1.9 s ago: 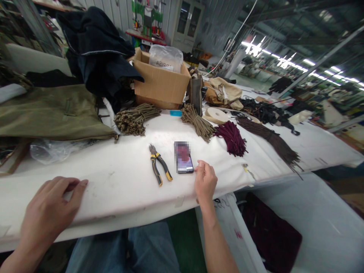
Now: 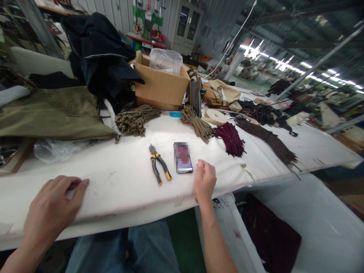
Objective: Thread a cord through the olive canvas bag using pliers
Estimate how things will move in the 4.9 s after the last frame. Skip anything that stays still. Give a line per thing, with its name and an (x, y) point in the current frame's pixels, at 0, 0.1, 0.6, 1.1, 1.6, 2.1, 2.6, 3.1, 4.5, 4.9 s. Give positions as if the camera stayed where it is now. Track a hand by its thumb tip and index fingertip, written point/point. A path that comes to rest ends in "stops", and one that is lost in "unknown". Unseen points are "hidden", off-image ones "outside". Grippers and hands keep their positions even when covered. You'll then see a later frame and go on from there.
right hand: (202, 164)/(198, 161) (202, 164)/(198, 161) (202, 164)/(198, 161) (202, 164)/(198, 161) (202, 164)/(198, 161) (201, 165)/(198, 161) (200, 167)/(195, 164) (195, 173)/(187, 171) (198, 172)/(190, 170) (202, 171)/(193, 169)

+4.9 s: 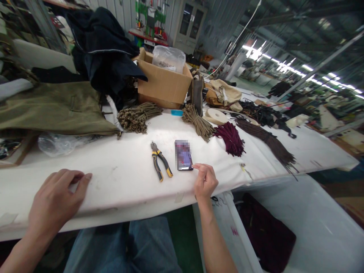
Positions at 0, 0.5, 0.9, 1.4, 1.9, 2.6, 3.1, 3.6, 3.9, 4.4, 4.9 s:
right hand: (203, 168)/(193, 166) (201, 169)/(192, 168) (203, 169)/(193, 167) (196, 169)/(190, 164) (195, 171)/(187, 168) (192, 167)/(189, 158) (189, 168)/(186, 160) (187, 167)/(182, 160) (186, 168)/(182, 159) (191, 166)/(185, 160) (193, 167)/(187, 160)

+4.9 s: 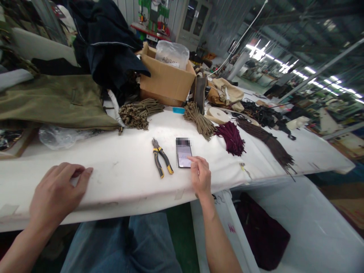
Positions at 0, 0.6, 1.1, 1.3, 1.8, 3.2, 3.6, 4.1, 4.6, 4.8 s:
right hand: (195, 164)/(189, 158) (191, 164)/(188, 154) (188, 168)/(183, 160) (187, 168)/(181, 160) (189, 167)/(183, 160) (192, 165)/(187, 157) (192, 164)/(187, 157) (192, 164)/(188, 156) (191, 165)/(186, 158) (189, 165)/(185, 158)

